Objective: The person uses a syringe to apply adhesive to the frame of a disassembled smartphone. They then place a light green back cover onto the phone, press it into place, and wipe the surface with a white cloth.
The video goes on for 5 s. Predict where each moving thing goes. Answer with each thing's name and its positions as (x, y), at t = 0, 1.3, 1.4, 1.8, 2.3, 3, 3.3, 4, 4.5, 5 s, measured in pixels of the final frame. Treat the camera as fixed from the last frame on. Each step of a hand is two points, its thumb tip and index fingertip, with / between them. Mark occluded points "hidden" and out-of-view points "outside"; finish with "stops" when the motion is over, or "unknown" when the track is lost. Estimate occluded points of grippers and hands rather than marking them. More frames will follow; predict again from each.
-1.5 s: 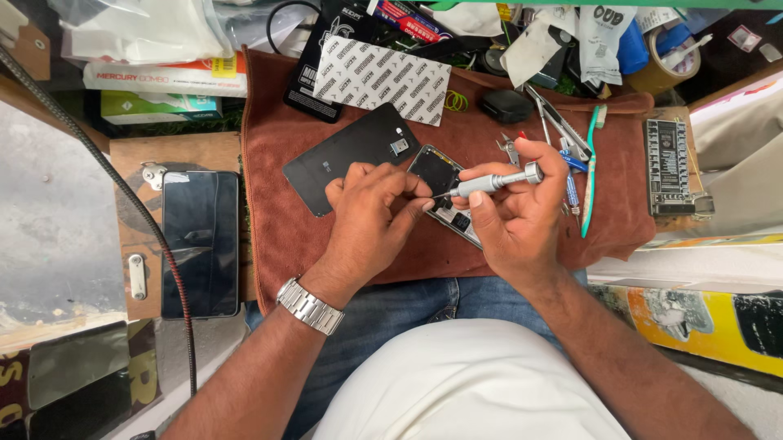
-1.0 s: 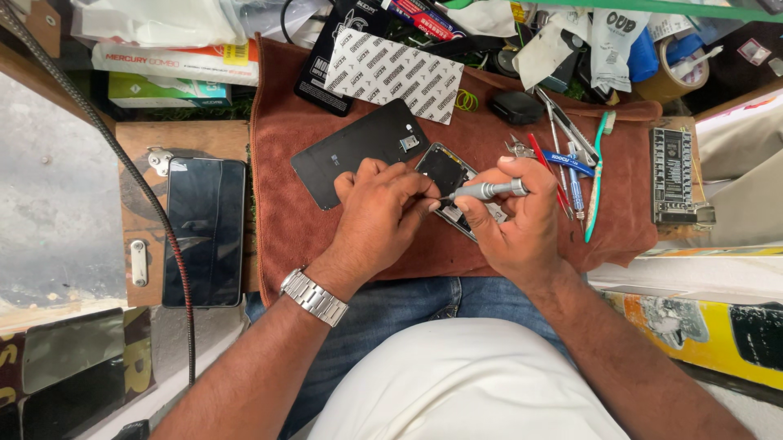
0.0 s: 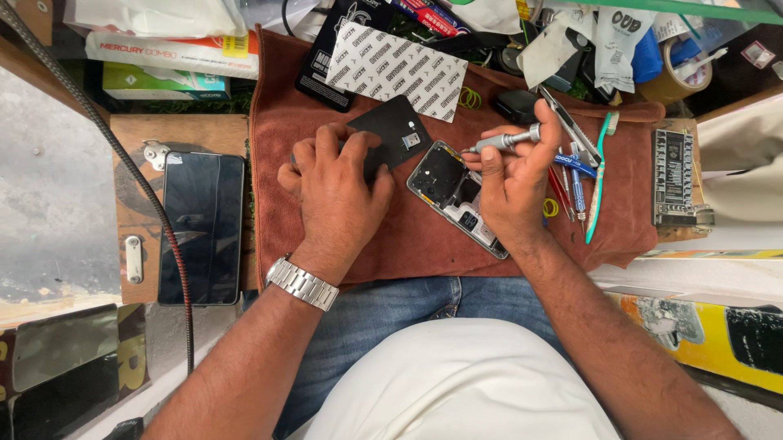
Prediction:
silver precision screwdriver: (500, 142) (495, 144) (494, 144) (474, 148) (469, 149) (465, 150) (468, 152) (463, 157) (449, 163) (444, 170)
left hand: (381, 174)/(372, 144) (385, 177)/(376, 149) (384, 179)/(376, 151) (390, 181)/(387, 153) (393, 175)/(395, 166) (394, 180)/(395, 155) (395, 183)/(397, 172) (408, 176)/(401, 167) (407, 180)/(402, 169) (412, 196)/(409, 183)
right hand: (487, 147)/(538, 109) (483, 153)/(522, 112) (481, 152)/(519, 110) (480, 128)/(484, 114) (476, 135)/(460, 104) (465, 133)/(466, 121) (465, 142)/(466, 114) (465, 144)/(466, 128) (450, 164)/(446, 144) (450, 177)/(444, 158)

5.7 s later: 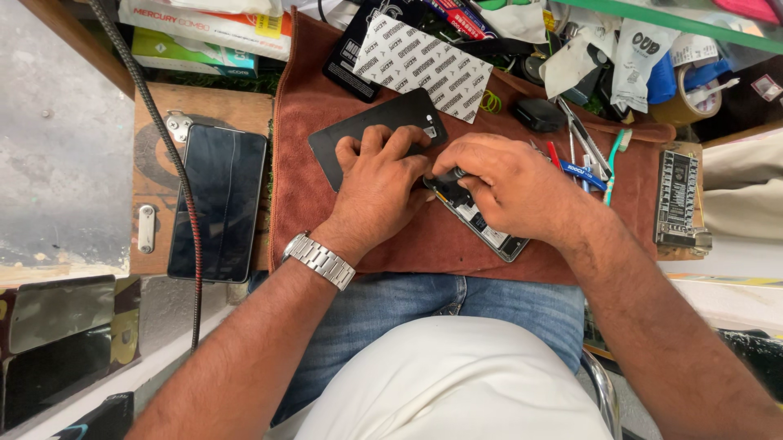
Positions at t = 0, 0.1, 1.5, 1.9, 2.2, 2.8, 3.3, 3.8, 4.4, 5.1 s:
silver precision screwdriver: (450, 176) (449, 172) (451, 168) (462, 177) (480, 141) (475, 144) (484, 148) (509, 154) (504, 152) hidden
left hand: (429, 200)/(426, 171) (428, 198)/(427, 170) (409, 160)/(418, 132) (410, 165)/(414, 142) (412, 165)/(407, 140) (424, 164)/(409, 150) (426, 164)/(421, 156) (451, 196)/(440, 168) (475, 264)/(469, 246) (476, 265)/(467, 247)
right hand: (465, 179)/(440, 169) (455, 177)/(442, 162) (449, 178)/(435, 138) (443, 188)/(477, 148) (459, 144)/(508, 107) (454, 149)/(500, 109) (462, 156)/(510, 112) (486, 161)/(549, 114) (483, 159)/(532, 116) (474, 148)/(479, 140)

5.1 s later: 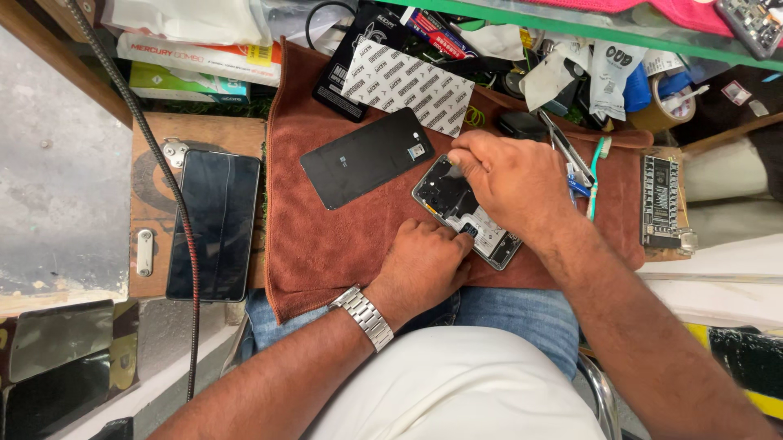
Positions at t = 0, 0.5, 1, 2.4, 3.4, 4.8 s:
disassembled smartphone: (466, 213) (471, 215) (476, 229) (501, 218) (581, 256) (611, 297)
small SIM card tray: hidden hidden hidden hidden (648, 255) (660, 271)
left hand: (467, 269)/(457, 252) (466, 271)/(457, 256) (443, 199)/(426, 198) (475, 248)/(513, 212) (611, 314)/(612, 197) (596, 345)/(690, 246)
right hand: (456, 156)/(460, 149) (462, 164)/(459, 125) (469, 169)/(468, 123) (535, 185)/(543, 183) (661, 269)/(672, 251) (671, 282)/(683, 272)

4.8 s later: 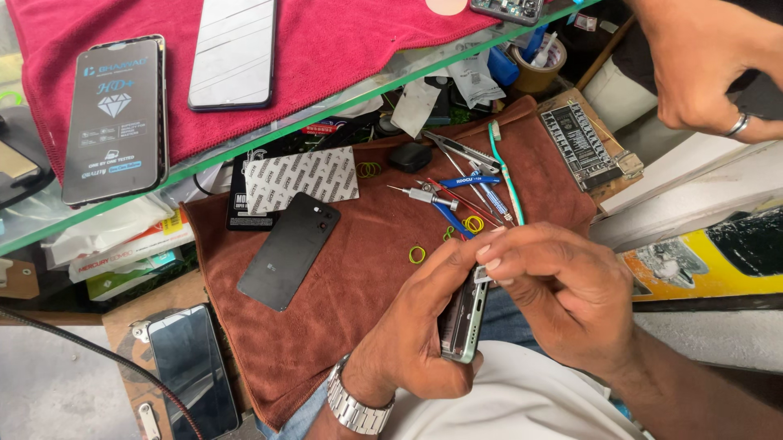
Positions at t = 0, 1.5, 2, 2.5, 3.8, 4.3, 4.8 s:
disassembled smartphone: (464, 312) (461, 280) (378, 303) (386, 285) (371, 274) stops
red and blue adhesive tube: (323, 127) (323, 127) (323, 127) (323, 127) hidden (371, 163) (395, 259)
small SIM card tray: (483, 273) (478, 256) hidden hidden hidden hidden hidden
left hand: (463, 364)/(496, 238) (499, 289)/(463, 228) (425, 301)/(420, 244) (415, 309)/(390, 236) (359, 334)/(309, 281) (312, 312)/(273, 282) (316, 315)/(305, 299)
right hand: (500, 276)/(500, 264) (493, 275)/(496, 261) (446, 281)/(446, 279) (445, 281)/(442, 278) (300, 136)/(301, 128) (332, 175)/(348, 154) (395, 244)/(378, 249)

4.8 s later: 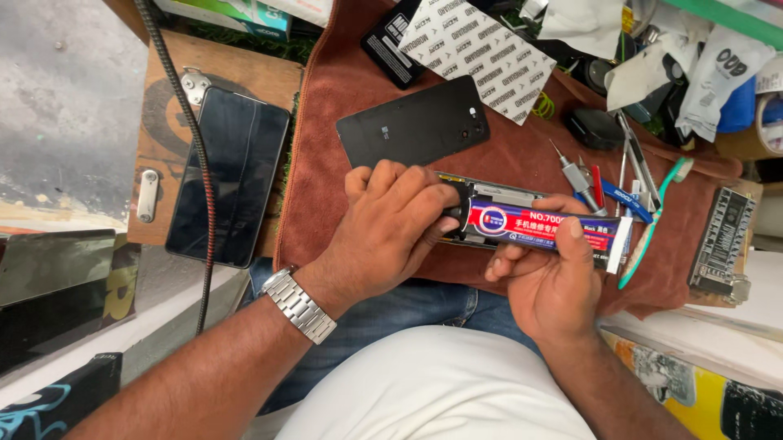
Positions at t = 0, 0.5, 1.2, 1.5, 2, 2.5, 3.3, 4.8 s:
red and blue adhesive tube: (544, 230) (552, 286) (554, 227) (550, 226) (547, 226) (546, 225) (532, 220) (524, 223)
left hand: (455, 226)/(453, 197) (453, 222)/(434, 247) (409, 163)/(384, 164) (410, 164)/(390, 169) (408, 165)/(374, 194) (386, 193)/(380, 175) (400, 160)/(404, 174) (410, 167)/(399, 168)
right hand: (584, 223)/(544, 207) (524, 305)/(522, 254) (532, 219)/(531, 187) (528, 218)/(527, 187) (524, 218)/(524, 189) (519, 219)/(520, 187) (504, 216)/(505, 185) (492, 219)/(489, 188)

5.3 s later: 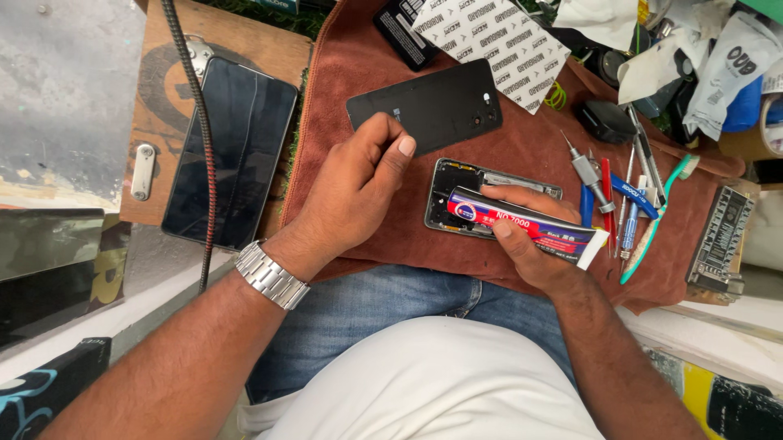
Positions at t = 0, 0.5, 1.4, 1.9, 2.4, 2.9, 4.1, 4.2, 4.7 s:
red and blue adhesive tube: (524, 227) (519, 244) (522, 273) (538, 277) (549, 282) (567, 291) (605, 304) (609, 304) (616, 295)
left hand: (411, 142)/(403, 159) (410, 142)/(402, 162) (421, 156)/(406, 166) (419, 172)/(415, 160) stops
right hand: (497, 224)/(490, 191) (486, 243)/(484, 208) (492, 268)/(489, 234) (508, 271)/(509, 241) (523, 273)/(524, 244) (541, 281)/(542, 251) (584, 290)/(583, 265) (587, 290)/(589, 265) (597, 282)/(595, 257)

